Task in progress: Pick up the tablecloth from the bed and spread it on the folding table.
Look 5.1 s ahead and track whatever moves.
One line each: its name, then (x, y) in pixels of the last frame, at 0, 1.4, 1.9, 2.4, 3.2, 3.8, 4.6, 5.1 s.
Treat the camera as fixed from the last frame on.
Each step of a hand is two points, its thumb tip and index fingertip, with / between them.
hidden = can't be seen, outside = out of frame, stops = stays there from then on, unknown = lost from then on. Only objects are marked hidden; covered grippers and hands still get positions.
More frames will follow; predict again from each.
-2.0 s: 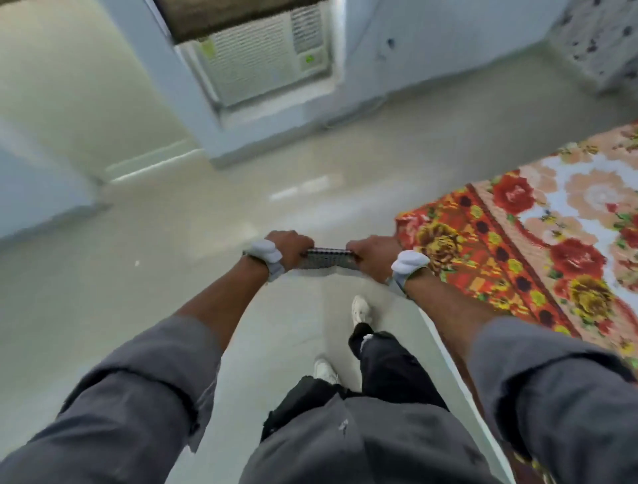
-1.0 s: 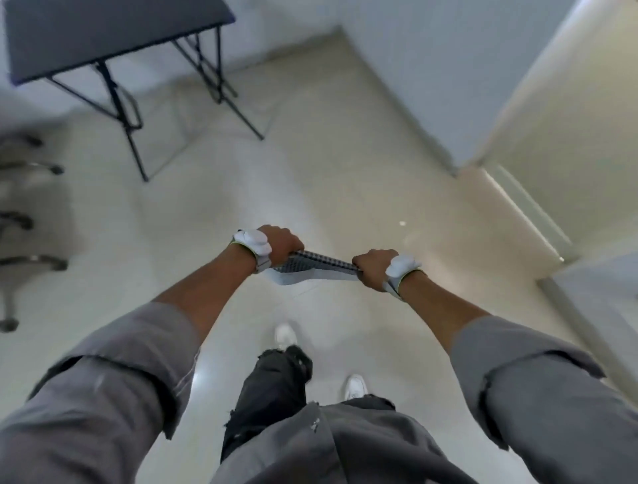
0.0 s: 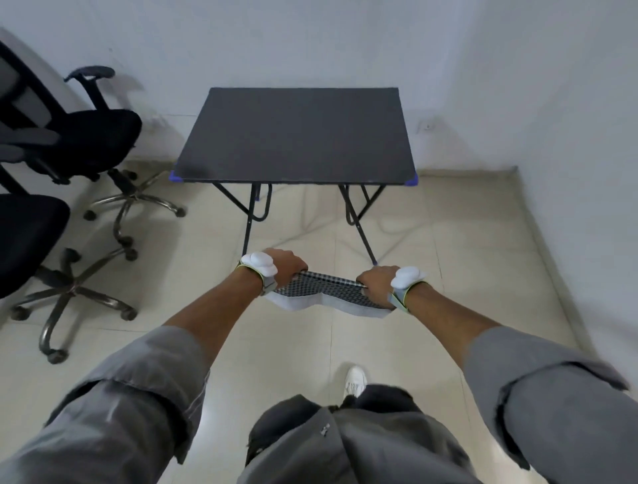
checkered tablecloth with white border: (327, 290) (298, 120) (292, 108) (286, 96) (296, 117) (301, 129) (307, 121) (309, 108)
left hand: (293, 275)/(293, 280) (281, 147)/(280, 136) (262, 118)/(250, 118) (263, 120)/(266, 123) (276, 138)/(276, 129) (275, 156)/(292, 137) (327, 151)/(333, 141) (324, 119)/(328, 107)
right hand: (363, 288)/(366, 288) (330, 140)/(318, 132) (327, 134)/(317, 120) (286, 105)/(272, 84) (277, 151)/(286, 148) (324, 157)/(327, 154) (352, 155)/(353, 155) (344, 127)/(339, 109)

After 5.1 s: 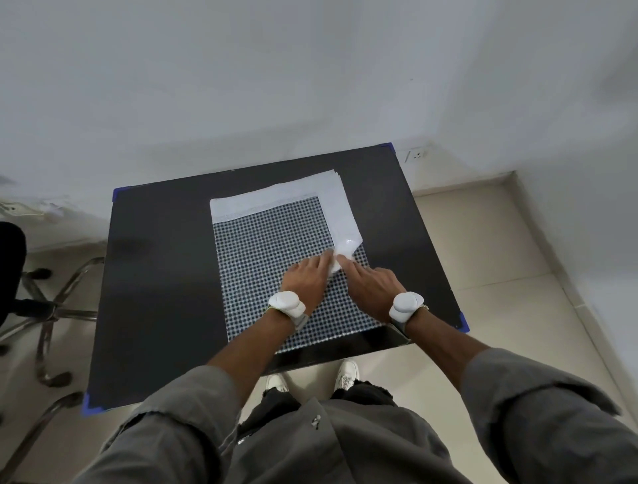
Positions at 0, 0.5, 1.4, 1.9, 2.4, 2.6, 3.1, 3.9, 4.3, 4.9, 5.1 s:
checkered tablecloth with white border: (289, 259) (235, 279) (240, 281) (301, 253) (324, 245) (337, 245) (357, 247) (356, 250) (365, 251) (360, 257) (353, 256)
left hand: (317, 273)/(318, 247) (150, 307)/(142, 292) (270, 324)/(244, 289) (288, 288)/(302, 253) (341, 316)/(334, 266) (343, 313)/(346, 264) (346, 309)/(358, 262) (409, 359)/(426, 311) (442, 348)/(435, 304) (397, 299)/(410, 258) (378, 287)/(391, 251)
right hand: (353, 283)/(339, 257) (315, 325)/(304, 292) (321, 343)/(313, 302) (319, 368)/(327, 331) (359, 345)/(370, 301) (359, 353)/(377, 309) (372, 359)/(384, 315) (474, 353)/(486, 349) (471, 339)/(476, 348) (428, 259)/(430, 262) (380, 222)/(401, 215)

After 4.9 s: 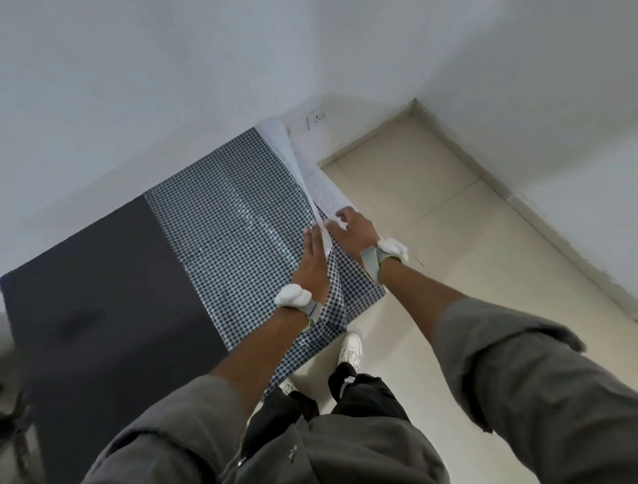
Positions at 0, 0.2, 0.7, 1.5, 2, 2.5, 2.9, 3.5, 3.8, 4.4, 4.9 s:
checkered tablecloth with white border: (264, 245) (256, 246) (253, 246) (136, 297) (128, 326) (160, 307) (181, 286) (183, 284) (175, 288) (135, 301) (123, 295)
left hand: (316, 268)/(312, 226) (290, 266)/(286, 227) (282, 279)/(290, 266) (88, 418)/(89, 423) (74, 432)/(84, 412) (100, 370)/(69, 356) (77, 369)/(41, 361) (104, 345)/(60, 342) (97, 359)/(51, 355) (85, 360)/(54, 344) (93, 377)/(53, 348)
right hand: (326, 220)/(335, 222) (269, 203)/(292, 188) (252, 195)/(254, 172) (29, 336)/outside outside/(1, 392) (111, 269)/(111, 258) (164, 265)/(162, 236) (175, 271)/(176, 238) (170, 275)/(173, 238) (43, 296)/(43, 282) (25, 274)/(9, 257)

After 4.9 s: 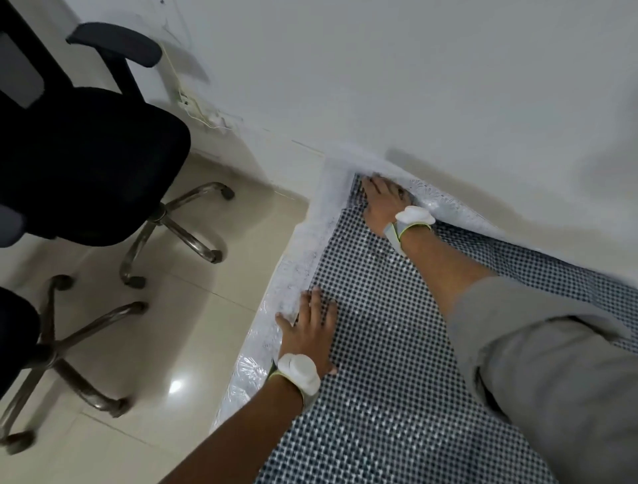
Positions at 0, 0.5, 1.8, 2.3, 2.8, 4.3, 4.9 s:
checkered tablecloth with white border: (449, 349) (464, 345) (480, 338) (478, 322) (483, 346) (499, 424) (509, 434)
left hand: (335, 366)/(328, 297) (334, 363)/(327, 300) (378, 322)/(387, 265) unknown
right hand: (366, 206)/(368, 177) (355, 211)/(384, 189) (349, 214)/(359, 185) (296, 208)/(304, 185) (384, 251)/(372, 239) outside outside

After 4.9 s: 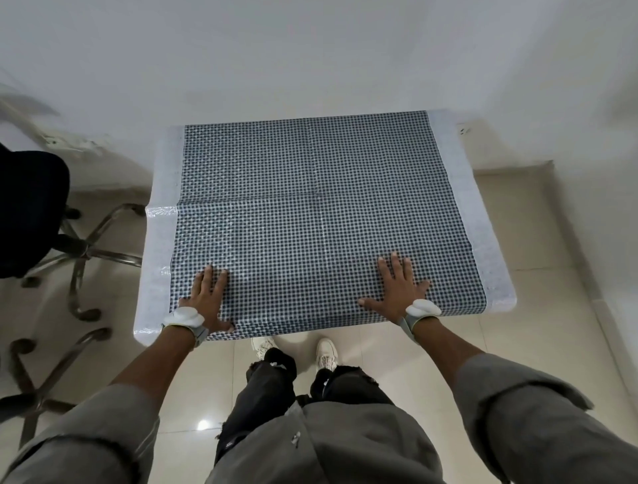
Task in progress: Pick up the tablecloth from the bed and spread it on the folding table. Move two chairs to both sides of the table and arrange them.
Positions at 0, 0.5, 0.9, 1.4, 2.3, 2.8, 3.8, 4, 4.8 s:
checkered tablecloth with white border: (321, 220) (318, 218) (319, 216) (320, 214) (317, 216) (350, 194) stops
left hand: (233, 331)/(221, 271) (230, 331)/(223, 270) (250, 334)/(247, 277) (243, 316)/(246, 275) (265, 318)/(242, 275) (218, 305)/(209, 276) outside outside outside
right hand: (360, 300)/(383, 260) (365, 302)/(386, 263) (364, 310)/(367, 272) (381, 308)/(366, 274) (342, 295)/(359, 269) (291, 286)/(296, 264) outside outside outside

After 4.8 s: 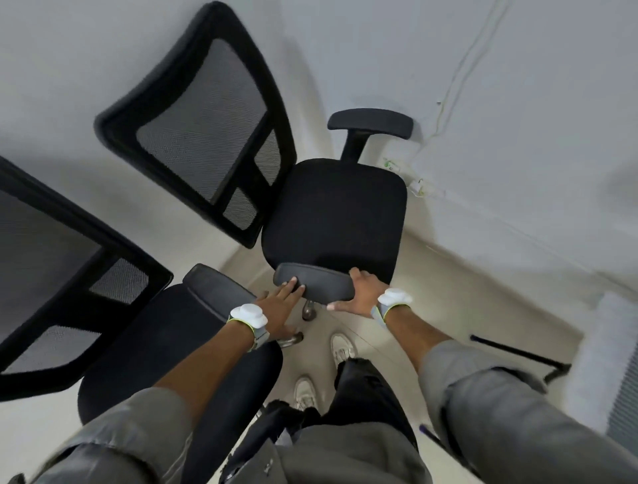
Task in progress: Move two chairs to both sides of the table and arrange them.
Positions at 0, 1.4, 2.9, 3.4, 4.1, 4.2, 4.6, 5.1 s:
black mesh-back office chair: (334, 215) (405, 322) (438, 329) (441, 330) (418, 332) (420, 334) (422, 339) (418, 339)
black mesh-back office chair: (169, 359) (169, 359) (169, 359) (169, 359) (169, 359) (169, 359) (169, 359) (175, 376)
left hand: (294, 327)/(301, 283) outside/(358, 459) (380, 468)/(413, 421) (389, 471)/(404, 408) (367, 472)/(375, 419) (362, 472)/(376, 416) (322, 423)/(332, 380) (282, 401)/(290, 376)
right hand: (329, 306)/(352, 277) outside/(421, 468) outside/(482, 479) outside/(482, 469) outside/(452, 475) outside/(454, 477) outside/(443, 478) outside

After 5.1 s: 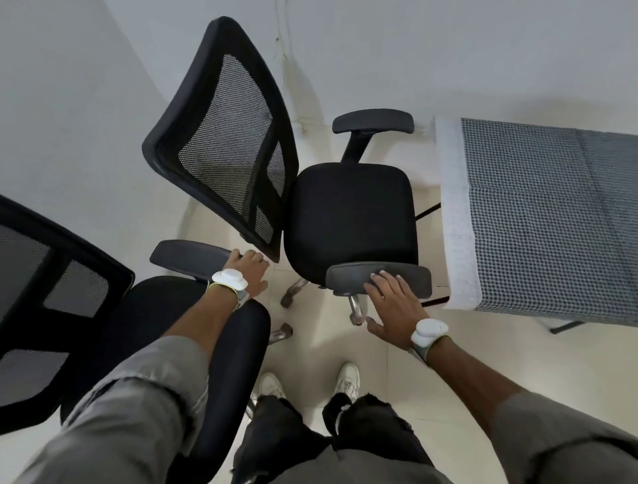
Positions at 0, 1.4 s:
black mesh-back office chair: (164, 354) (121, 476)
left hand: (265, 279)/(264, 265) (258, 414)/(241, 389)
right hand: (367, 318)/(367, 287) (310, 454)/(308, 410)

